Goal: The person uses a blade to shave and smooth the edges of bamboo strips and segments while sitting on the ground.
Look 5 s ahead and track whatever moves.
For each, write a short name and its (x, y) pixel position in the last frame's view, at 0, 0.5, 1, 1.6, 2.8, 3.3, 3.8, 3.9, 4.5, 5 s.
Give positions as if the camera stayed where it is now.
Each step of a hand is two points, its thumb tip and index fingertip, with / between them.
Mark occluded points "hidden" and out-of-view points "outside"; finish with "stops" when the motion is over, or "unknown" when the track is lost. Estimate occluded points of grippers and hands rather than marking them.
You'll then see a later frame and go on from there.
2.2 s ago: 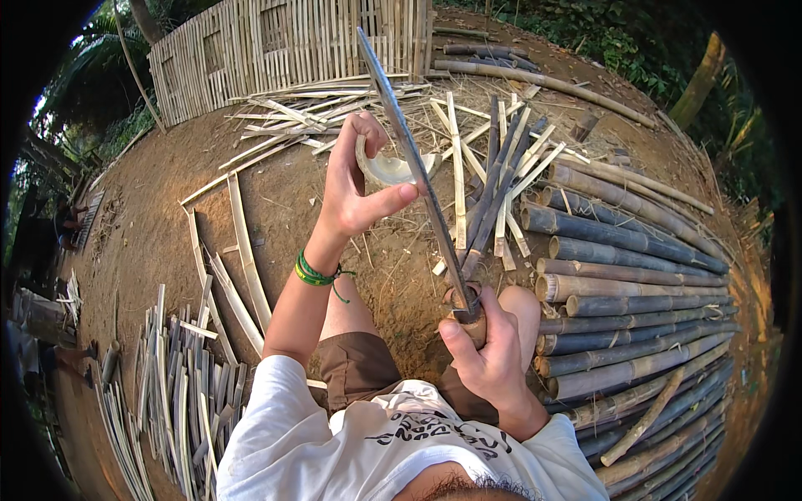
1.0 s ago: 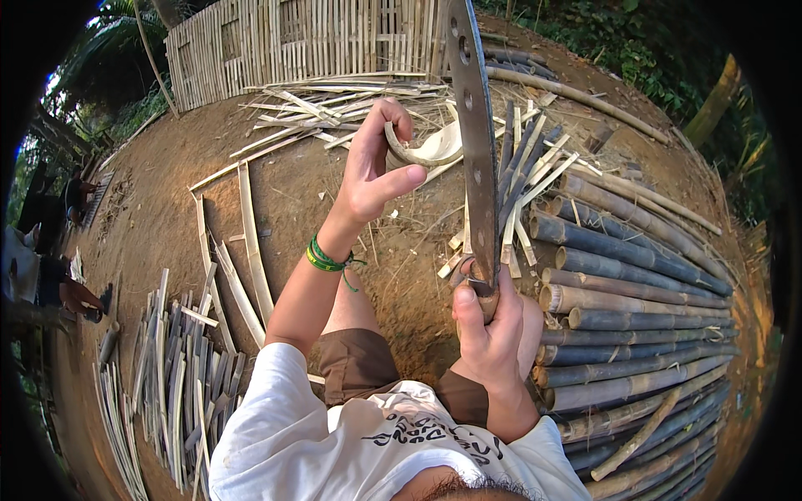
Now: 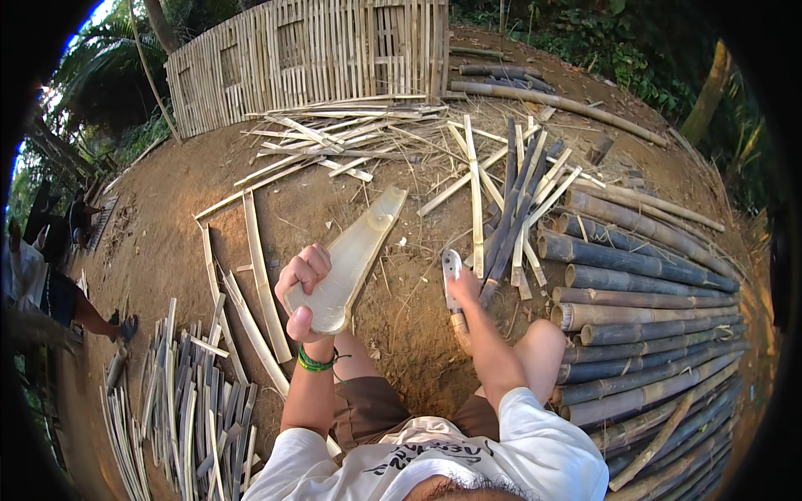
machete with perforated blade and wooden handle: (455, 298) (443, 304) (443, 304) (443, 304) (443, 304) (443, 304) (443, 304) (443, 304) (453, 297) (449, 229)
half-split bamboo segment: (351, 257) (347, 256) (343, 253) (349, 247) (375, 247) (356, 245) (338, 243) (349, 235) (357, 217) (397, 195)
left hand: (300, 317)/(300, 298) (312, 298)/(309, 281) (320, 290)/(319, 271) (312, 280)/(312, 265) (344, 279)/(337, 263) unknown
right hand: (436, 275)/(446, 267) (284, 121)/(237, 109) outside (433, 116)/(409, 90) (324, 130)/(287, 110) outside (457, 237)/(462, 223) (458, 303)/(471, 291) (451, 333)/(461, 315) (442, 268)/(446, 273)

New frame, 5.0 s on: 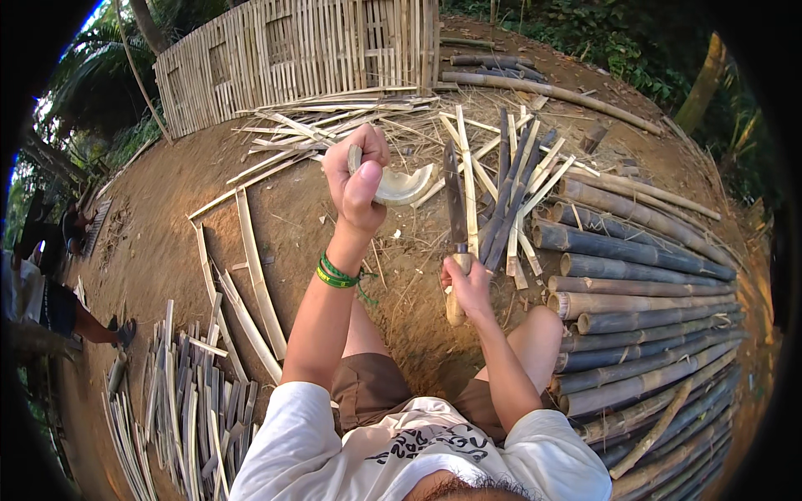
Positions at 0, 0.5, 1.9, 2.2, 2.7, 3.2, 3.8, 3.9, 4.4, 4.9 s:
machete with perforated blade and wooden handle: (457, 228) (520, 189) (483, 200) (480, 199) (480, 196) (487, 163) (477, 144) (476, 144) (477, 156) (479, 164)
half-split bamboo segment: (401, 187) (425, 171) (404, 156) (404, 155) (416, 161) (429, 147) (422, 138) (421, 136) (420, 129) (424, 150)
left hand: (375, 165)/(363, 168) (410, 172)/(389, 144) (443, 176)/(408, 146) (446, 177)/(411, 146) (453, 180)/(418, 145) (410, 127)/(349, 62) (213, 153)/(163, 159) (258, 145)/(207, 125) (433, 138)/(408, 84) (410, 143)/(410, 90)
right hand: (446, 259)/(449, 263) (500, 303)/(495, 276) (474, 310)/(484, 285) (470, 313)/(477, 286) (463, 303)/(479, 275) (464, 258)/(475, 245) (458, 244)/(468, 237) (456, 246)/(466, 234) (456, 263)/(470, 244) (458, 268)/(470, 250)

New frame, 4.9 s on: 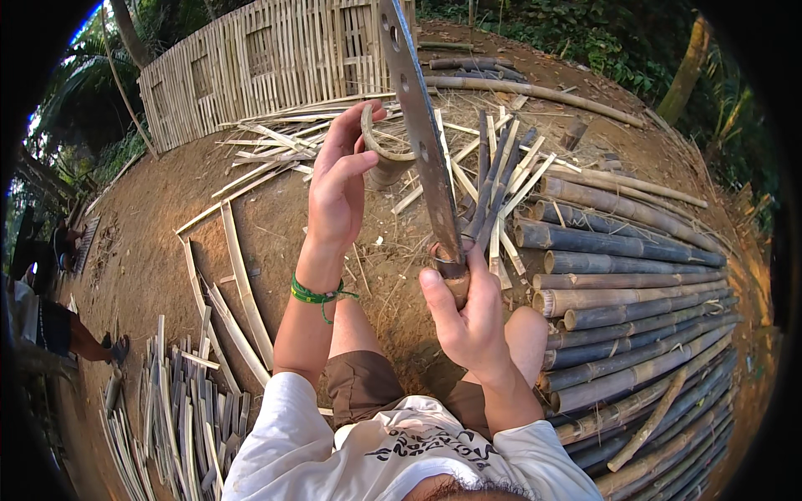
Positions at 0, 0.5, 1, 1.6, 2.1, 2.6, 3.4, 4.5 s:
machete with perforated blade and wooden handle: (432, 173) (436, 174) (428, 177) (423, 183) (422, 184) (429, 185) (423, 185) (547, 272)
half-split bamboo segment: (387, 160) (391, 162) (385, 166) (375, 160) (371, 160) (377, 164) (374, 164) (440, 228)
left hand: (372, 156)/(373, 103) (369, 157)/(375, 106) (362, 164)/(369, 110) (376, 176)/(365, 113) (401, 179)/(364, 115) (412, 176)/(374, 116) (405, 177)/(368, 117) (315, 274)/(299, 260)
right hand: (424, 274)/(437, 255) (425, 277)/(439, 258) (423, 283)/(437, 261) (420, 290)/(434, 266) (421, 292)/(435, 265) (426, 291)/(439, 268) (421, 290)/(435, 266) (525, 301)/(537, 267)

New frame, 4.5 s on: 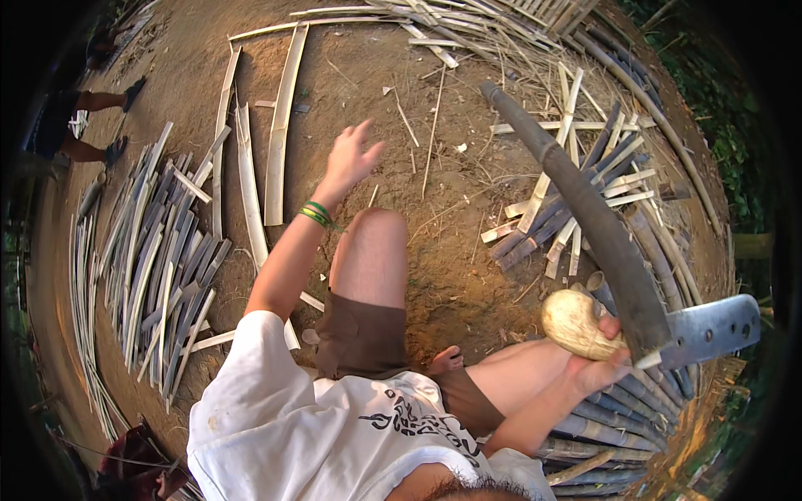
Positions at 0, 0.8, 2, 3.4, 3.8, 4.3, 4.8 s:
half-split bamboo segment: (586, 207) (589, 192) (585, 187) (578, 177) (583, 177) (585, 182) (610, 224)
left hand: (382, 146)/(370, 121) (328, 174)/(318, 168) (328, 173)/(322, 158) (351, 171)/(339, 167) (356, 164)/(349, 151) (340, 201)/(331, 181) (372, 134)/(371, 108)
right hand: (624, 355)/(640, 321) (651, 383)/(651, 339) (659, 381)/(656, 340) (660, 370)/(658, 333) (666, 375)/(662, 337) (662, 371)/(661, 330) (636, 328)/(646, 297)

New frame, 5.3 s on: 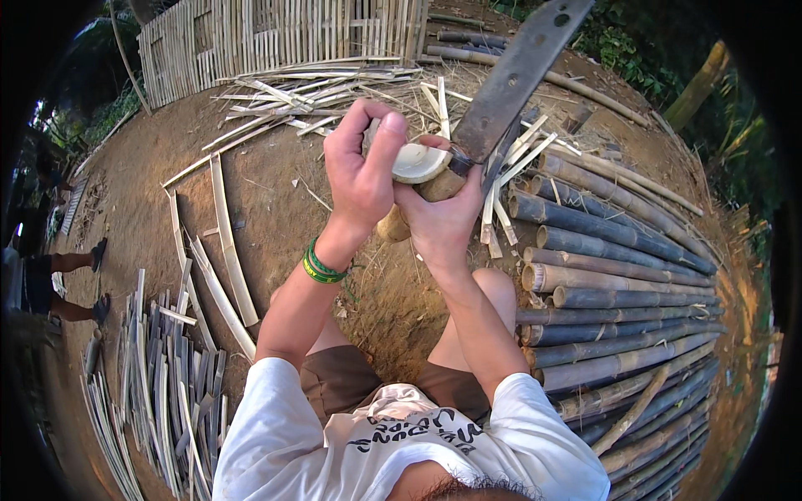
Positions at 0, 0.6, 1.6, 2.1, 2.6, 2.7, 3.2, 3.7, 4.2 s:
machete with perforated blade and wooden handle: (486, 123) (471, 201) (411, 222) (438, 198) (435, 195) (433, 196) (417, 204) stops
half-split bamboo segment: (416, 160) (401, 144) (409, 153) (392, 145) (387, 144) (385, 145) (401, 148) (417, 149) (426, 147)
left hand: (394, 117)/(407, 119) (383, 149)/(379, 114) (393, 169)/(379, 118) (383, 160)/(379, 114) (371, 156)/(375, 113) (369, 156)/(373, 114) (396, 168)/(381, 116) (399, 167)/(389, 104) (403, 154)/(390, 108)
right hand: (383, 178)/(438, 139) (488, 319)/(457, 284) (441, 312)/(450, 287) (456, 304)/(450, 292) (453, 301)/(446, 288) (451, 300)/(444, 287) (441, 306)/(450, 283) (438, 309)/(457, 281) (443, 309)/(460, 282)

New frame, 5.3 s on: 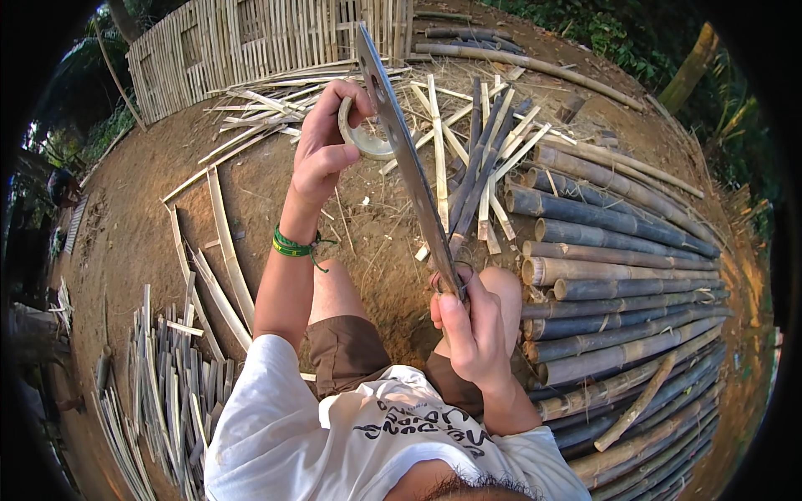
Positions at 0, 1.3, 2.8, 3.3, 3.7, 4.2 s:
machete with perforated blade and wooden handle: (421, 198) (415, 196) (396, 215) (418, 184) (424, 167) (430, 161)
half-split bamboo segment: (368, 143) (368, 140) (391, 155) (375, 128) (374, 122) (381, 120)
left hand: (349, 156)/(365, 95) (344, 153)/(363, 90) (378, 176)/(366, 110) (392, 149)/(373, 84) (322, 79)/(300, 10) (362, 119)/(361, 68)
right hand: (441, 295)/(439, 284) (437, 293)/(437, 286) (431, 314)/(441, 292) (443, 284)/(451, 272) (449, 264)/(452, 263) (448, 263)/(451, 262)

